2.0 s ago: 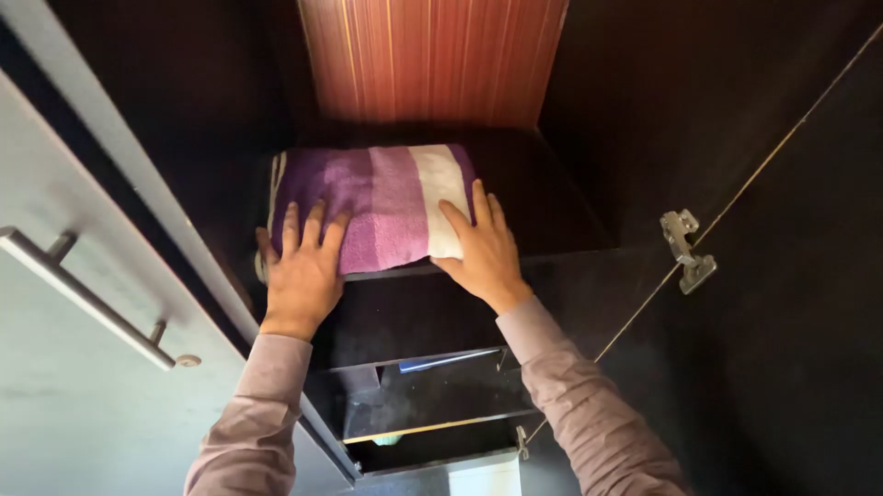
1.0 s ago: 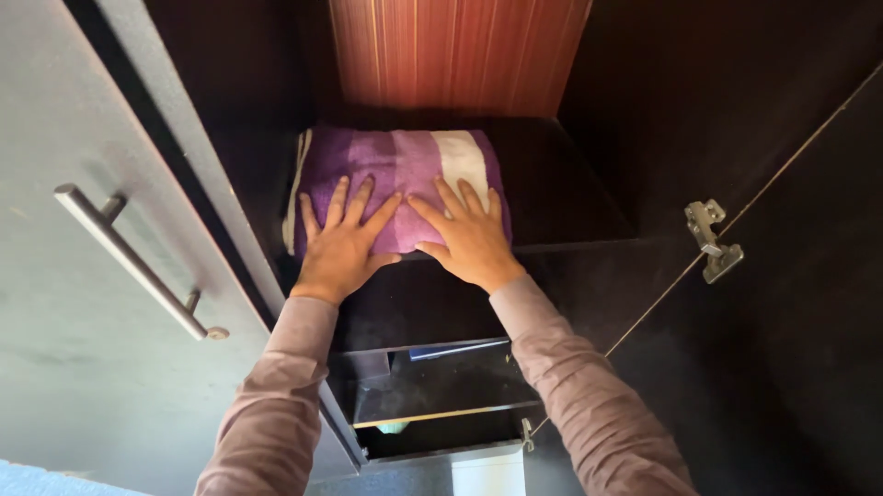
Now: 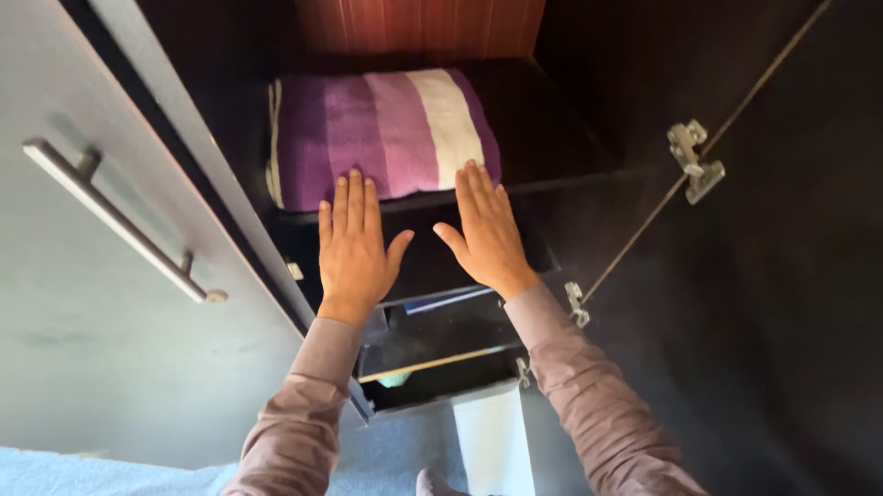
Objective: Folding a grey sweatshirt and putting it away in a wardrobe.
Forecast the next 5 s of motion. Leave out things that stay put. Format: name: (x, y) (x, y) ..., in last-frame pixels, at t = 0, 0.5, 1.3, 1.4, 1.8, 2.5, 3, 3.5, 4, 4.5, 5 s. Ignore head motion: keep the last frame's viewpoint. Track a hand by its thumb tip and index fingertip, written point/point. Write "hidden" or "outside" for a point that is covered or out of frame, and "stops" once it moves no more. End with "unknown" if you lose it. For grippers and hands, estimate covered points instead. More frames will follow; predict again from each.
left hand: (409, 233)/(365, 181) (431, 390)/(390, 342) outside outside unknown
right hand: (438, 226)/(463, 170) (453, 384)/(466, 323) outside outside outside unknown

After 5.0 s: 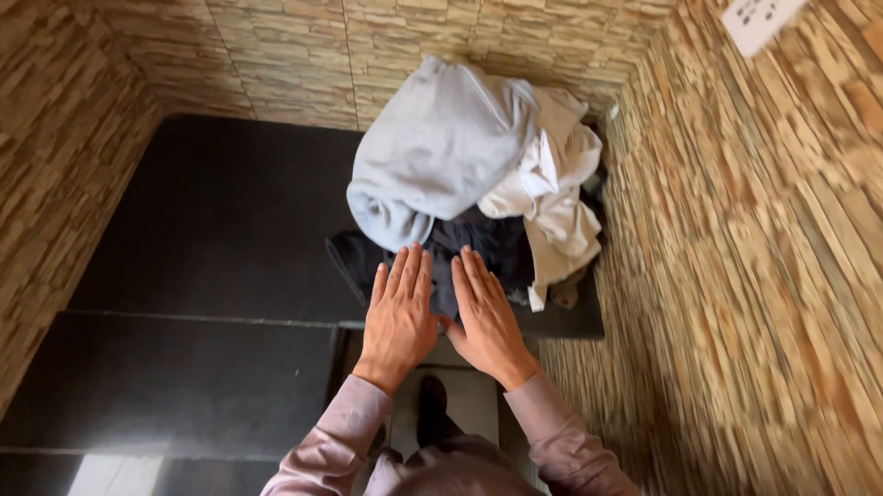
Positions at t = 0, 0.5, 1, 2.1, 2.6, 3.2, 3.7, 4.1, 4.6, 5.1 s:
light grey sweatpants: (439, 145) (429, 139) (350, 216) (249, 360) (243, 366) (217, 395) (241, 413) (240, 403) (232, 398) (233, 395)
left hand: (437, 316)/(423, 253) (398, 187)/(405, 175) (309, 239)/(317, 226) outside outside outside (209, 426)/(169, 426) (154, 425)/(143, 406) (104, 430)/(92, 418) (99, 427)/(83, 400)
right hand: (442, 317)/(458, 257) (443, 223)/(448, 174) (364, 222)/(365, 217) (242, 406)/(190, 377) (217, 411)/(184, 421) (190, 341)/(150, 337) (260, 383)/(246, 387) (248, 353)/(243, 348) (257, 297)/(242, 288) (245, 354)/(229, 325)

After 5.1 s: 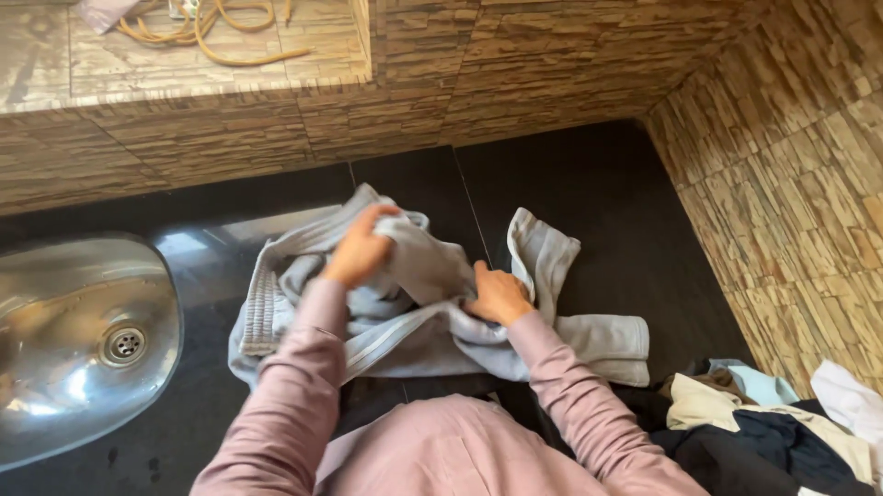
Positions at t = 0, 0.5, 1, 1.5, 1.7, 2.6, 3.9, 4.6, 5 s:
light grey sweatpants: (417, 296) (397, 300) (382, 297) (370, 295) (365, 290) (363, 279) (355, 258) (374, 257) (391, 256)
left hand: (386, 240)/(399, 214) (366, 249)/(384, 212) (445, 255)/(448, 249) (448, 200)/(444, 200) (415, 180)/(406, 185) (448, 258)/(442, 237) (465, 259)/(463, 222) (468, 244)/(454, 247) (479, 273)/(470, 229)
right hand: (464, 305)/(482, 277) (501, 292)/(505, 275) (522, 264)/(526, 267) (483, 262)/(494, 236) (473, 255)/(486, 236) (471, 271)/(465, 259) (446, 317)/(435, 311) (530, 210)/(566, 200) (561, 216)/(607, 193)

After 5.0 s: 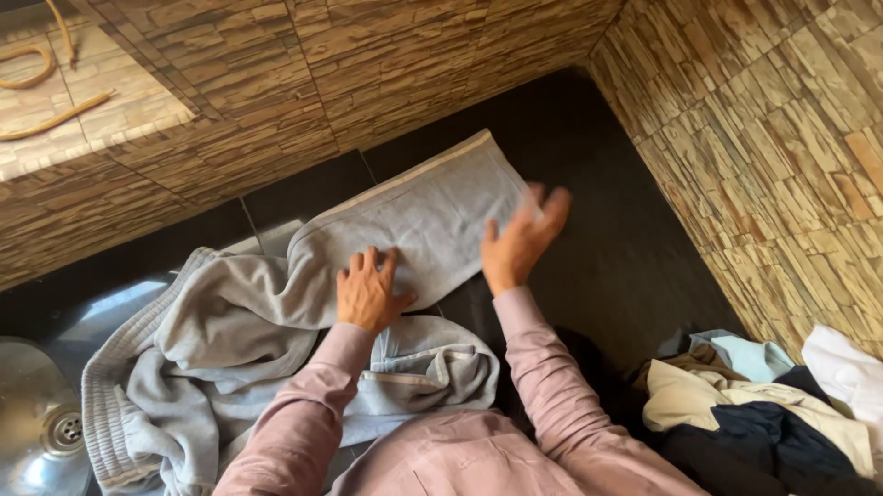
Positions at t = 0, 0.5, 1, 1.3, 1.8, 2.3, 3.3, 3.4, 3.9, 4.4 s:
light grey sweatpants: (306, 303) (321, 278) (324, 260) (323, 257) (333, 260) (344, 271) (318, 284) (313, 290) (299, 299) (309, 306)
left hand: (412, 298)/(394, 250) (429, 275)/(402, 226) (420, 249)/(399, 196) (402, 229)/(379, 189) (398, 244)/(367, 199) (299, 214)/(300, 190) (295, 310)/(261, 270) (278, 321)/(234, 288) (153, 348)/(91, 331) (166, 349)/(200, 345)
right hand: (492, 216)/(535, 184) (432, 229)/(441, 191) (419, 222)/(424, 181) (403, 221)/(403, 183) (406, 224)/(404, 187) (396, 236)/(393, 202) (320, 293)/(326, 241) (322, 293)/(325, 241) (281, 324)/(267, 283) (257, 360)/(251, 293)

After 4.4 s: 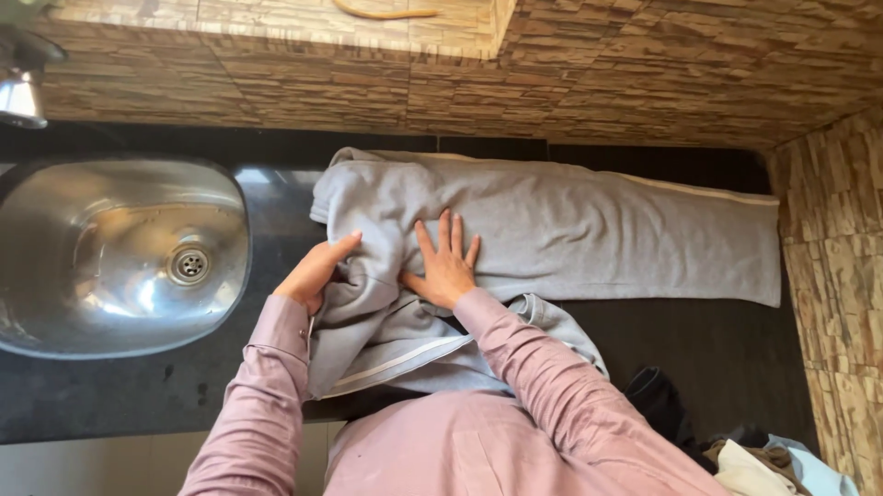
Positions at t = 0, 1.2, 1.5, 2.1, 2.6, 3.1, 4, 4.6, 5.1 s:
light grey sweatpants: (469, 255) (467, 259) (471, 255) (474, 258) (467, 252) (424, 252) (416, 231) (415, 234) (413, 240)
left hand: (357, 236)/(367, 246) (361, 262)/(363, 250) (313, 247)/(300, 222) (334, 257)/(306, 237) (364, 269)/(348, 257) (233, 242)/(233, 234) (306, 183)/(286, 148) (396, 303)/(388, 238) (369, 285)/(352, 230)
right hand: (402, 280)/(421, 222) (403, 282)/(421, 223) (407, 281)/(424, 222) (405, 280)/(424, 223) (374, 304)/(366, 261) (344, 283)/(341, 241) (386, 250)/(412, 210) (400, 279)/(428, 226) (396, 285)/(423, 232)

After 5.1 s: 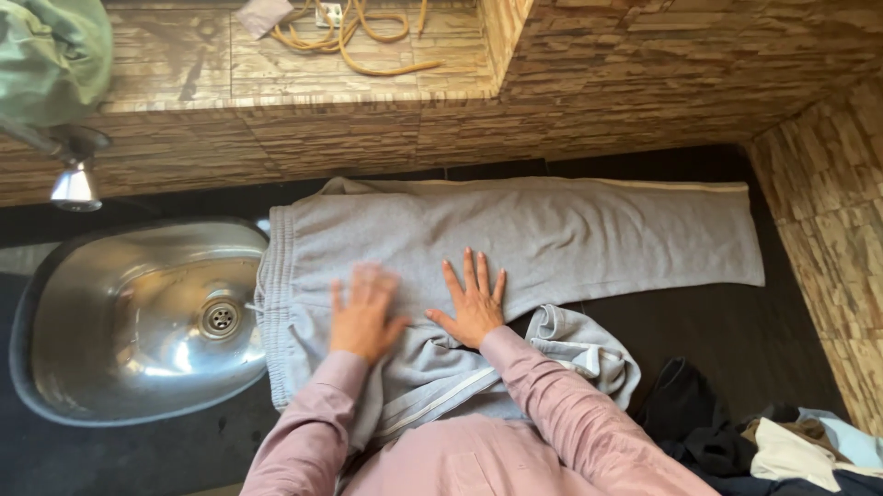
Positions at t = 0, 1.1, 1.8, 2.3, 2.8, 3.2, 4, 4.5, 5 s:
light grey sweatpants: (439, 269) (447, 261) (456, 285) (463, 294) (458, 284) (457, 278) (456, 282) (454, 280) (455, 257)
left hand: (404, 316)/(382, 267) (415, 267)/(398, 240) (357, 340)/(356, 327) (402, 414)/(395, 388) (337, 317)/(329, 298) (338, 345)/(341, 310) (340, 345)/(326, 306) (294, 321)/(276, 301) (297, 239)/(275, 219)
right hand: (428, 313)/(446, 259) (455, 284)/(460, 250) (422, 424)/(412, 405) (425, 372)/(426, 367) (459, 312)/(455, 296) (421, 334)/(409, 323) (432, 319)/(422, 301) (433, 333)/(421, 315) (421, 214)/(436, 183)

